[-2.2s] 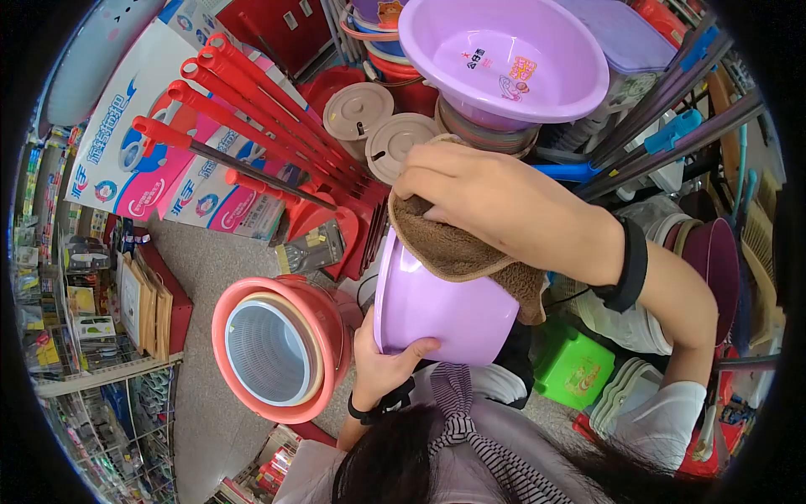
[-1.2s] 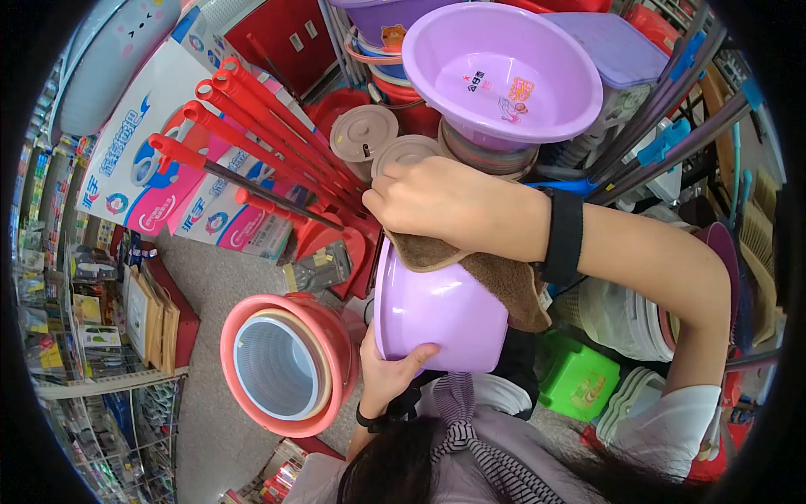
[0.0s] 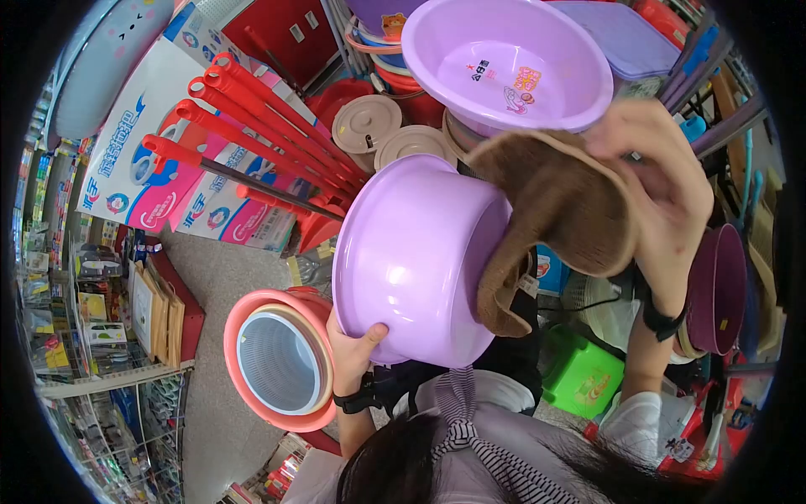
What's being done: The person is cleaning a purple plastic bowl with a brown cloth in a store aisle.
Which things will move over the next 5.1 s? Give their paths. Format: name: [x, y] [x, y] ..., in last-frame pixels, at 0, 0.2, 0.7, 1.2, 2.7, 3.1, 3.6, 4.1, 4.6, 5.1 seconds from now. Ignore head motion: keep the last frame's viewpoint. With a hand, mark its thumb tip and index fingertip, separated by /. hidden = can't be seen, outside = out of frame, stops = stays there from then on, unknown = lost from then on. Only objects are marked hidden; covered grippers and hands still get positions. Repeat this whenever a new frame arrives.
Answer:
purple plastic bowl: [419, 261] [421, 257] [407, 259] [403, 264] [430, 294] stops
brown cloth: [554, 212] [584, 241] [611, 269] [597, 256] [552, 216] [491, 217] [491, 224] [516, 234] [521, 232] [504, 227]
left hand: [389, 328]/[365, 290] [379, 320]/[360, 283] [314, 286]/[329, 275] [316, 288]/[332, 278] [329, 308]/[350, 300] [331, 304]/[356, 302] [336, 303]/[361, 303] [344, 294]/[369, 294] [342, 293]/[366, 295] [335, 297]/[359, 298]
right hand: [582, 152]/[583, 129] [609, 230]/[633, 187] [639, 256]/[664, 235] [619, 274]/[630, 251] [543, 216]/[551, 174] [480, 201]/[483, 194] [477, 210]/[483, 207] [512, 235]/[517, 231] [521, 235]/[525, 221] [490, 209]/[501, 209]

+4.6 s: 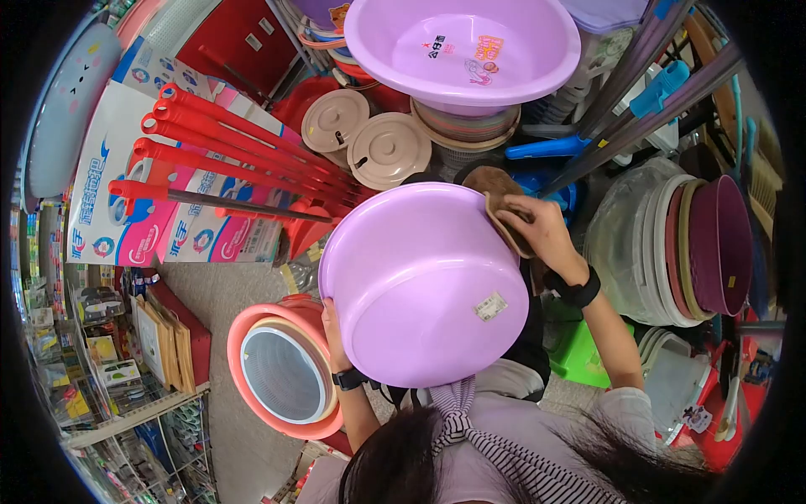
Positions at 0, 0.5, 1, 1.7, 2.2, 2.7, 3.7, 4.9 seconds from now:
purple plastic bowl: [424, 283] [424, 284] [423, 285] [427, 284] [425, 283] [426, 285] [436, 289] [405, 281]
brown cloth: [502, 212] [483, 209] [510, 188] [485, 197] [482, 194] [501, 204] [502, 199] [573, 251]
left hand: [330, 298]/[355, 296] [323, 303]/[347, 301] [323, 301]/[350, 297] [322, 304]/[344, 303] [323, 302]/[346, 298] [323, 304]/[347, 300] [335, 304]/[354, 299] [329, 315]/[350, 312]
right hand: [503, 215]/[506, 199] [466, 192]/[477, 190] [523, 162]/[514, 155] [473, 192]/[478, 191] [478, 201]/[475, 190] [501, 176]/[499, 169] [500, 207]/[509, 211] [570, 266]/[564, 230]

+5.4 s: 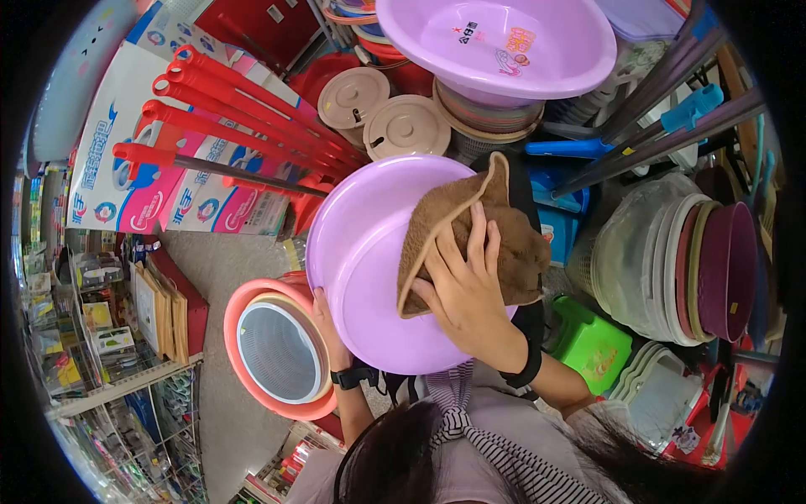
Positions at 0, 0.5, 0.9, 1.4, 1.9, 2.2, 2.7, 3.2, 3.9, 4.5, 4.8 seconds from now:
purple plastic bowl: [404, 256] [393, 243] [385, 254] [400, 254] [395, 252] [400, 251] [392, 247] [370, 235] [385, 240] [396, 245] [393, 245]
brown cloth: [472, 233] [453, 261] [456, 216] [461, 209] [427, 232] [474, 192] [501, 221] [442, 257] [453, 195] [476, 209] [471, 206]
right hand: [411, 289]/[418, 239] [413, 342]/[403, 304] [412, 297]/[398, 244] [438, 280]/[422, 229] [412, 331]/[389, 301] [464, 218]/[463, 164] [479, 278]/[477, 239] [390, 350]/[364, 313] [414, 253]/[390, 216] [468, 233]/[472, 207] [435, 238]/[435, 219]

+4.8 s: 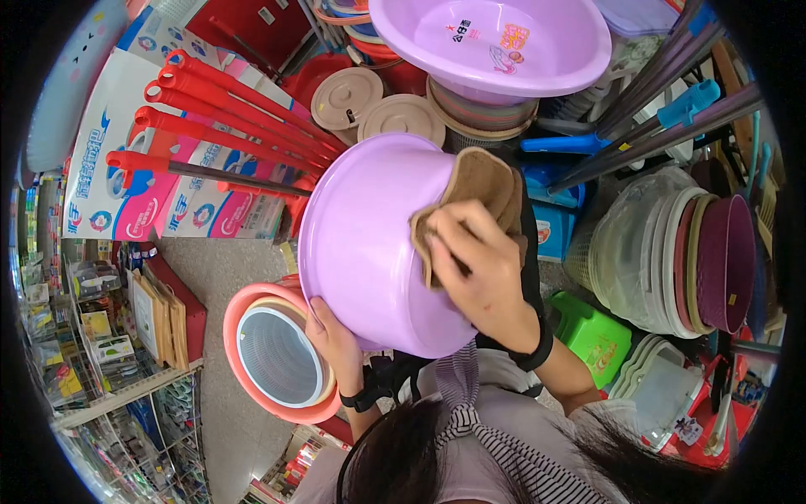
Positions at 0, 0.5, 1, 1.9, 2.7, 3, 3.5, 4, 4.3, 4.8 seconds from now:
brown cloth: [470, 204] [468, 216] [476, 208] [487, 204] [479, 221] [489, 209] [481, 212] [466, 243] stops
left hand: [308, 295]/[336, 295] [306, 287]/[333, 282] [309, 290]/[332, 279] [306, 289]/[332, 281] [311, 293]/[329, 279] [308, 293]/[334, 282] [311, 286]/[328, 272] [306, 280]/[328, 268] stops
right hand: [434, 238]/[433, 218] [424, 261]/[418, 241] [436, 238]/[434, 218] [443, 216]/[444, 199] [430, 242]/[426, 223] [448, 204]/[446, 185] [434, 225]/[431, 206] [412, 290]/[400, 271] [410, 291]/[397, 270] [411, 280]/[399, 259]

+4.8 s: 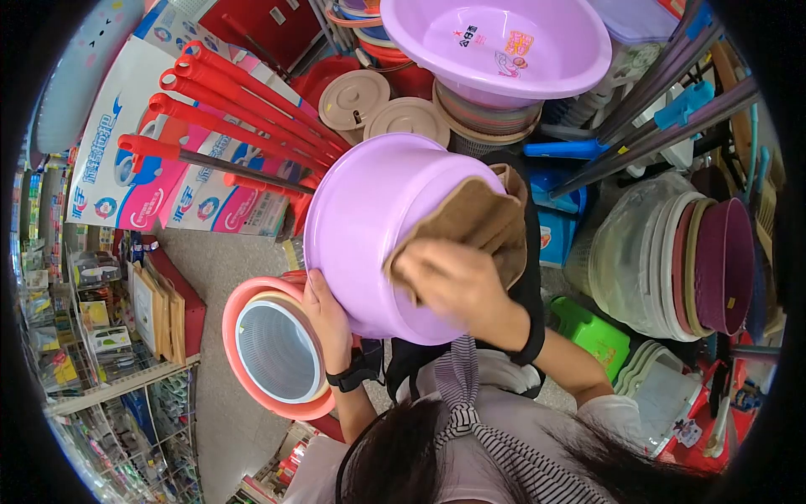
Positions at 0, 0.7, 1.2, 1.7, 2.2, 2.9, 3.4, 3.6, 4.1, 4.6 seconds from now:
brown cloth: [463, 234] [458, 246] [464, 233] [486, 230] [456, 242] [459, 228] [455, 235] [458, 219] stops
left hand: [310, 270]/[332, 261] [319, 282]/[326, 267] [345, 307]/[334, 285] [319, 277]/[324, 257] [314, 270]/[322, 252] [310, 268]/[322, 254] [309, 270]/[321, 256] [312, 272]/[322, 257] [314, 284]/[323, 266] [338, 313]/[338, 291]
right hand: [415, 271]/[404, 249] [399, 311]/[381, 289] [418, 271]/[411, 254] [492, 224]/[491, 203] [410, 289]/[396, 268] [403, 259]/[390, 234] [398, 261]/[384, 231] [400, 247]/[392, 218] [404, 229]/[395, 208] [412, 210]/[402, 190]

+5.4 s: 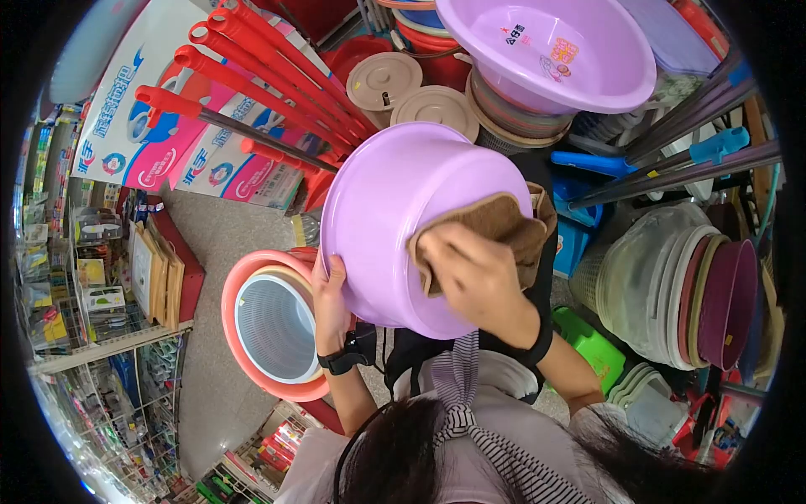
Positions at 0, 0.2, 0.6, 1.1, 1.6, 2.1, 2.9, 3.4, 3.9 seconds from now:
brown cloth: [485, 231] [492, 226] [485, 247] [492, 232] [486, 239] [486, 252] [487, 245] [491, 236] [496, 227]
right hand: [438, 253]/[427, 230] [438, 246]/[428, 225] [426, 292]/[417, 270] [437, 254]/[426, 229] [423, 286]/[413, 265] [426, 307]/[413, 284] [423, 287]/[415, 262] [424, 279]/[415, 251] [432, 251]/[422, 224]

